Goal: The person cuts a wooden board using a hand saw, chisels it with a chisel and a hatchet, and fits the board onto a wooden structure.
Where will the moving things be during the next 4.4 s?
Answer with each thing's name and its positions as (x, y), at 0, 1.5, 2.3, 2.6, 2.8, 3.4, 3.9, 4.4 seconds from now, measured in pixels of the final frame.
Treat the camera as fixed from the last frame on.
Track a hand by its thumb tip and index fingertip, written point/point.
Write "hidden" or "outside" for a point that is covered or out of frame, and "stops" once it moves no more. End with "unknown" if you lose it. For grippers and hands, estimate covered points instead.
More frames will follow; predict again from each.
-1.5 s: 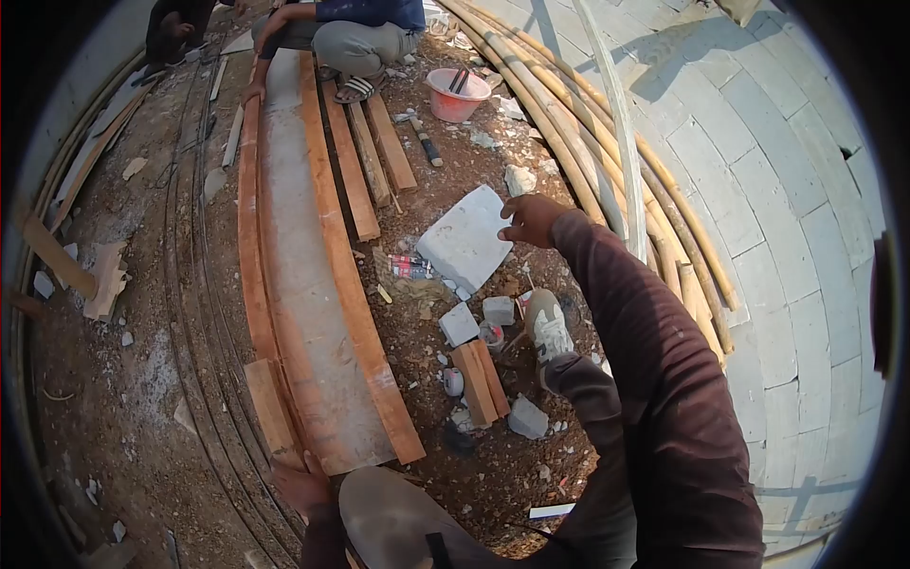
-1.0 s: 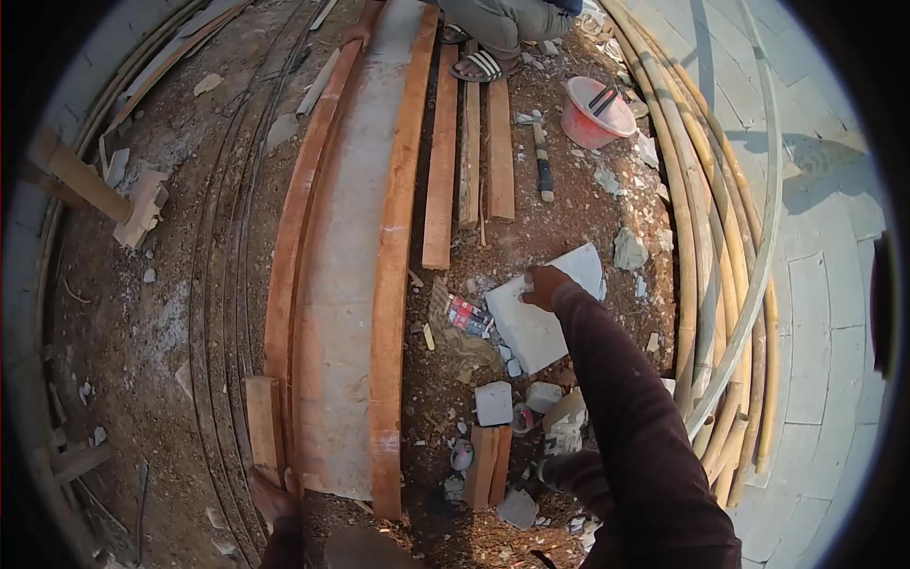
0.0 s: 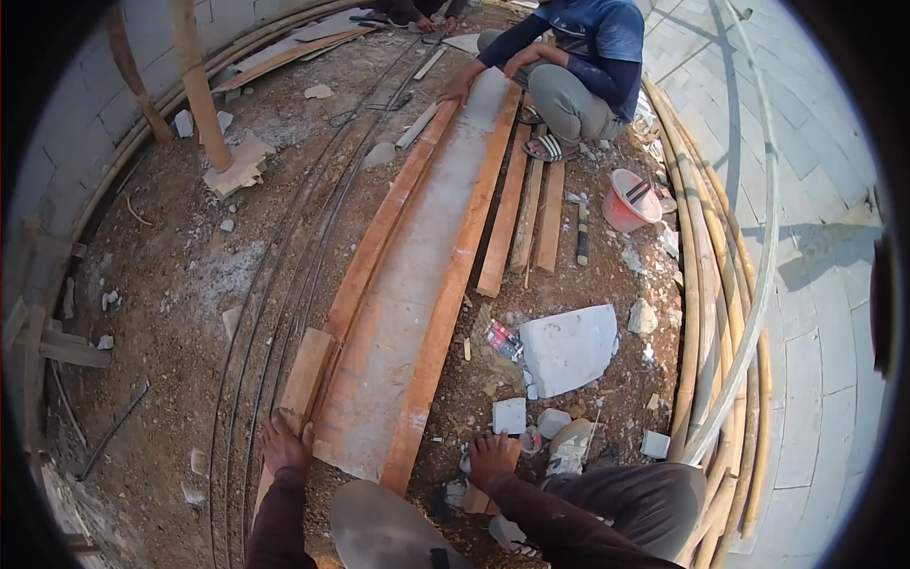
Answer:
long loose wooden beam: (280, 441) (261, 514) (261, 505) (262, 502) (263, 503) (286, 422) (262, 509) (260, 525)
hand saw with pale handle: hidden hidden hidden (401, 65) (401, 65) (401, 65) (574, 298) (528, 439)
right hand: (469, 468)/(474, 439) (513, 549)/(498, 517) (511, 555)/(495, 522) (509, 556)/(495, 515) (513, 555)/(500, 521) (555, 466)/(550, 439) (591, 263)/(583, 265) (571, 434)/(568, 432)

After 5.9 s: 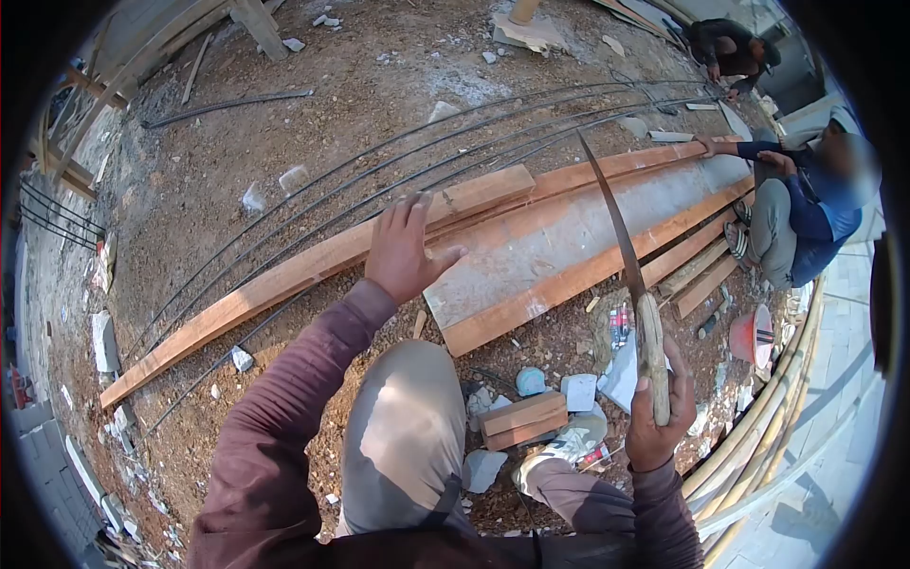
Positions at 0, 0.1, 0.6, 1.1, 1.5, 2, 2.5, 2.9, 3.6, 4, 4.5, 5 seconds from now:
long loose wooden beam: (310, 265) (303, 267) (283, 230) (297, 233) stops
hand saw with pale handle: (636, 284) (631, 298) (515, 327) (477, 289) (465, 285) (457, 283) (459, 290) (459, 298) (452, 288) (446, 275) (454, 295) (444, 269)
left hand: (459, 252)/(426, 194) (391, 252)/(360, 203) (355, 214)/(328, 186) (422, 250)/(402, 220) (413, 253)/(396, 221) (416, 255)/(399, 223) (408, 252)/(394, 220) stops
right hand: (647, 376)/(668, 336) (643, 389)/(663, 352) (546, 408)/(556, 376) (507, 363)/(515, 331) (489, 355)/(496, 326) (479, 357)/(487, 327) (487, 362)/(491, 334) (489, 372)/(494, 342) (481, 363)/(488, 333) (475, 343)/(479, 318) (485, 371)/(493, 341) (468, 337)/(473, 314)

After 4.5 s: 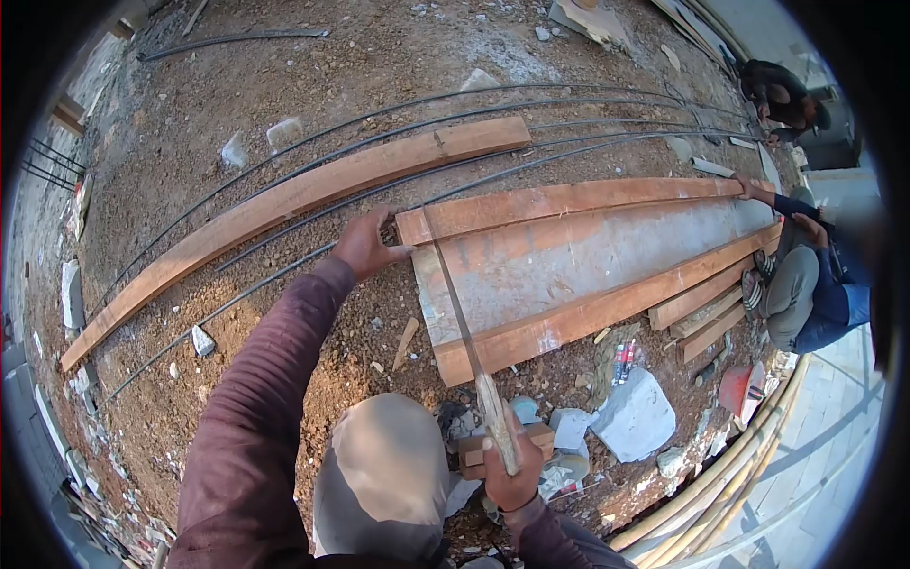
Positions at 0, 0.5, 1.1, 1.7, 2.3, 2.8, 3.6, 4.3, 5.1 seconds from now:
hand saw with pale handle: (471, 350) (459, 298) (463, 325) (473, 325) (473, 316) (477, 358) (455, 291) (454, 286) (474, 356)
left hand: (408, 250)/(401, 209) (410, 249)/(401, 208) (411, 251)/(402, 209) (355, 193)/(359, 155) (405, 218)/(400, 217) stops
right hand: (485, 427)/(501, 391) (472, 382)/(481, 350) (481, 409)/(491, 375) (490, 408)/(506, 369) (496, 406)/(509, 364) (498, 440)/(506, 398) (472, 374)/(486, 334) (472, 363)/(480, 326) (493, 432)/(502, 396)

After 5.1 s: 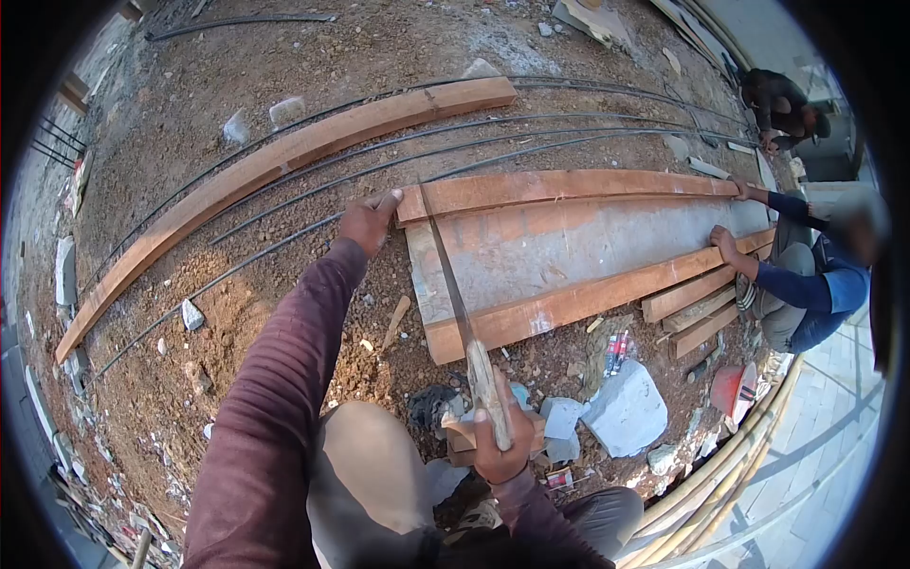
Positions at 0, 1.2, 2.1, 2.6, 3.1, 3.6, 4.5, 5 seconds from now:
hand saw with pale handle: (466, 327) hidden (388, 45) (416, 111) (411, 100) (413, 74) (409, 71) (413, 121)
left hand: (400, 193)/(397, 195) (109, 122)/(114, 131) (610, 67)/(607, 84) (446, 206)/(462, 227) (451, 181)/(463, 224) stops
right hand: (484, 407)/(494, 370) outside outside (418, 48)/(393, 75) (414, 41)/(394, 66) (413, 26)/(391, 46) (408, 18)/(389, 42) (410, 69)/(393, 93)

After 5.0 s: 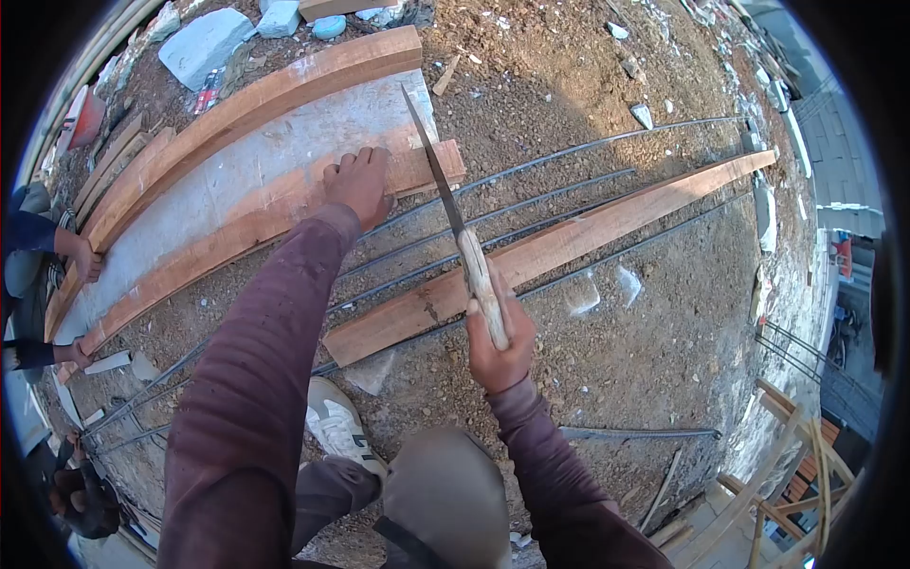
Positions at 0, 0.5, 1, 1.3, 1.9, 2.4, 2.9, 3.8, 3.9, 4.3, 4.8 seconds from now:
hand saw with pale handle: (461, 228) (479, 283) (460, 241) (483, 298) (482, 312) (450, 201) (481, 302) (466, 247) (482, 300) (471, 247) (452, 274)
left hand: (392, 204)/(384, 159) (389, 200)/(385, 159) (389, 206)/(384, 161) (388, 213)/(382, 169) (384, 196)/(378, 155) (388, 203)/(380, 157) (385, 195)/(379, 153) (387, 202)/(377, 161) (383, 200)/(378, 163) (389, 202)/(377, 159) (392, 162)/(385, 156)
right hand: (476, 306)/(489, 270) (496, 371)/(509, 328) (478, 330)/(492, 291) (498, 380)/(514, 337) (498, 402)/(515, 360) (469, 292)/(480, 257) (492, 366)/(508, 328) (479, 331)/(494, 296) (493, 374)/(507, 336) (488, 334)/(505, 293) (470, 370)/(491, 332)

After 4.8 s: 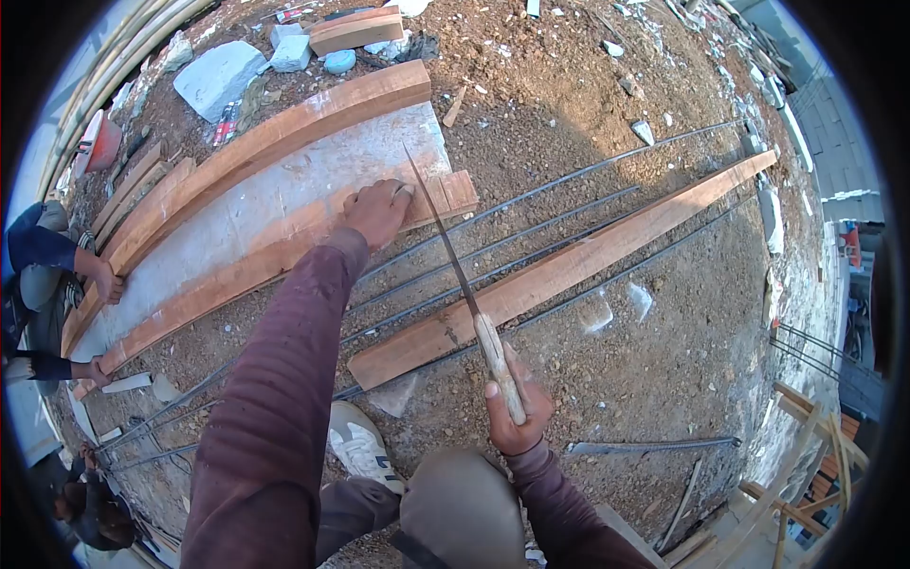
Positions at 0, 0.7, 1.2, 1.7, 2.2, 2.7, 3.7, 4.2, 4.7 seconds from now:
hand saw with pale handle: (471, 299) (466, 301) (485, 292) (447, 254) (470, 338) (438, 250) (439, 244) (469, 335) (434, 236)
left hand: (409, 194)/(402, 188) (410, 191)/(402, 191) (412, 222)/(398, 187) (392, 239)/(370, 199) stops
right hand: (490, 387)/(509, 351) (484, 385)/(497, 348) (505, 374)/(520, 341) (465, 340)/(481, 303) (485, 407)/(500, 369) (457, 338)/(468, 300) (454, 316)/(461, 285) (486, 405)/(499, 367) (456, 326)/(465, 289)

